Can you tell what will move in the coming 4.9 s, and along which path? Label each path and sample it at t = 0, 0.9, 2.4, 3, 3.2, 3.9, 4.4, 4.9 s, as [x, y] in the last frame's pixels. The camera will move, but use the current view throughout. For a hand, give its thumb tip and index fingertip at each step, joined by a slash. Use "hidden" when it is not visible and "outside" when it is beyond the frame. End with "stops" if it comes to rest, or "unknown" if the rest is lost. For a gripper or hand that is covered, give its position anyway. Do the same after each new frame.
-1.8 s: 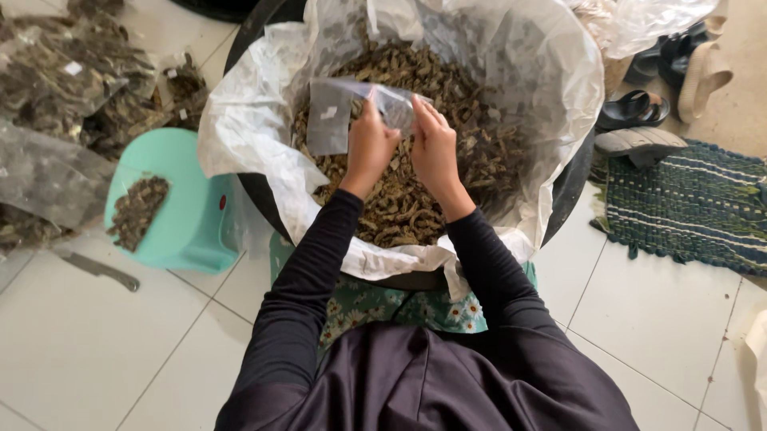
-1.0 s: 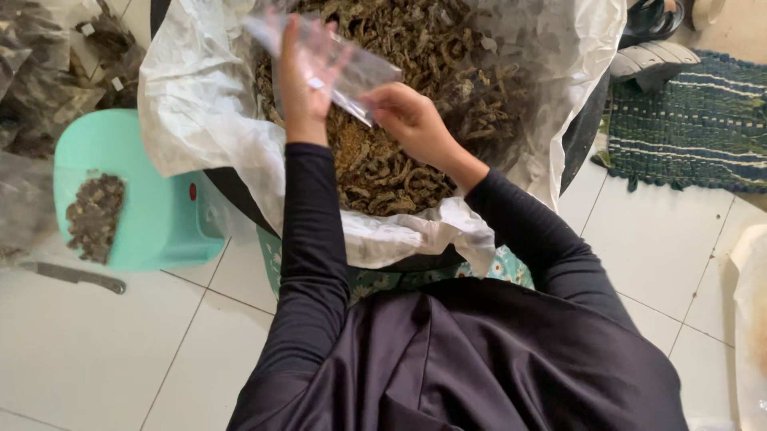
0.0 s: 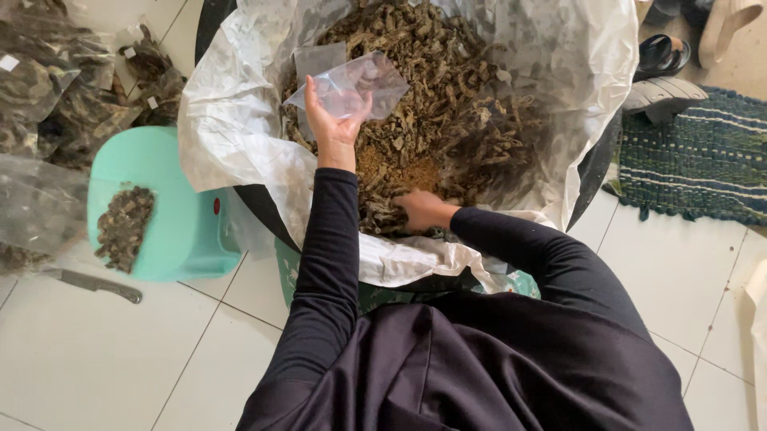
clear plastic bag: [350, 87] [354, 78] [347, 65] [326, 75] [312, 69] [313, 71] [346, 84] [315, 68]
handful of dried leaves: [389, 212] [447, 5] [376, 70] [349, 93] [315, 82] hidden hidden hidden
small dried leaf piece: hidden hidden hidden hidden hidden [387, 29] [115, 171] [91, 235]
left hand: [307, 77]/[321, 76] [303, 89]/[328, 74] [300, 91]/[326, 65] [276, 77]/[288, 57] [266, 81]/[275, 59] [265, 88]/[276, 70] [287, 82]/[301, 63] [265, 87]/[273, 68]
right hand: [408, 228]/[394, 199] [423, 19]/outside [386, 103]/[382, 60] [394, 98]/[385, 81] [366, 134]/[352, 111] [399, 33]/[398, 29] [88, 174]/[97, 159] [384, 115]/[375, 104]

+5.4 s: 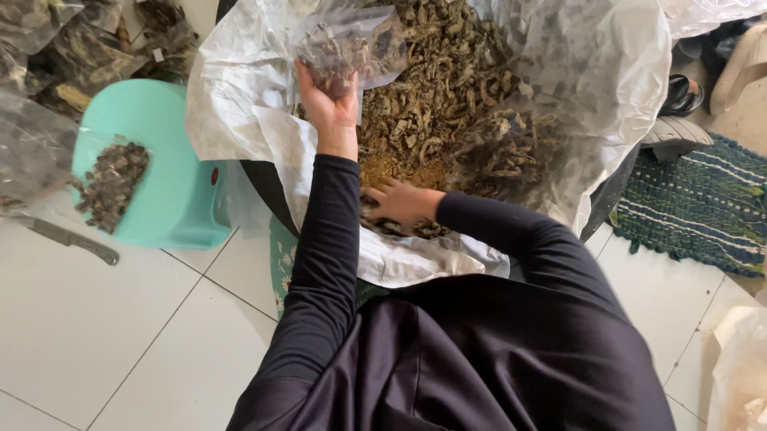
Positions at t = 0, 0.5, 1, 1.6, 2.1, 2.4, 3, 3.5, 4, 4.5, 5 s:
clear plastic bag: [350, 50] [361, 43] [385, 51] [383, 53] [384, 47] [386, 58] [360, 60] [364, 63] [390, 70] [426, 66] [545, 92]
handful of dried leaves: [389, 218] [389, 180] outside [403, 18] [413, 49] [390, 56] hidden hidden hidden hidden hidden
left hand: [293, 59]/[304, 41] [306, 52]/[324, 36] [336, 57]/[357, 47] [333, 62]/[355, 47] [335, 53]/[356, 40] [346, 61]/[367, 44] [311, 57]/[326, 53] [322, 60]/[340, 40] [354, 71]/[373, 49] [407, 73]/[432, 66] [342, 96]/[343, 75]
right hand: [405, 234]/[366, 217] [397, 194]/[390, 187] [414, 13]/outside [434, 37]/[434, 0] [440, 52]/[449, 47] [440, 59]/[419, 48] [396, 206]/[389, 186] [463, 98]/[470, 80] [438, 118]/[451, 122] [444, 98]/[452, 73] [537, 79]/[558, 85]

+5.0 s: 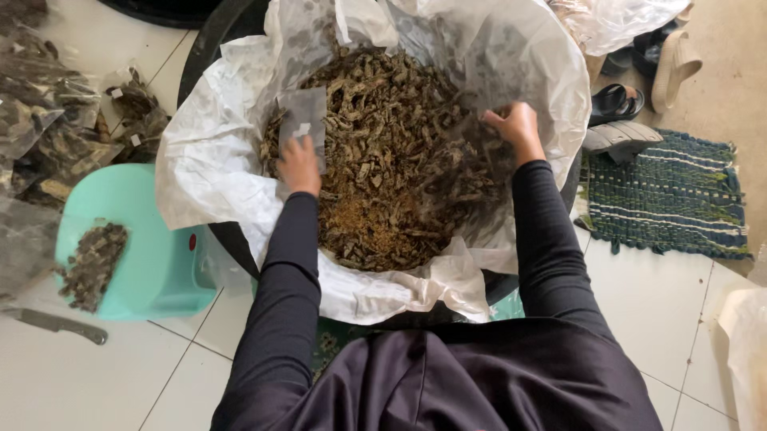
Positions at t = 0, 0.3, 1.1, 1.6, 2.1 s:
clear plastic bag: [485, 120] [476, 122] [490, 153] [490, 153] hidden
clear plastic bag: [302, 125] [303, 124] [354, 128] [394, 121] [455, 145]
left hand: [305, 151]/[303, 133] [306, 165]/[314, 139] [360, 117]/[347, 132] [408, 156]/[410, 112] [458, 186]/[478, 164]
right hand: [475, 110]/[497, 112] [490, 95]/[502, 89] [378, 168]/[361, 144] [407, 142]/[404, 116] [454, 130]/[457, 98]

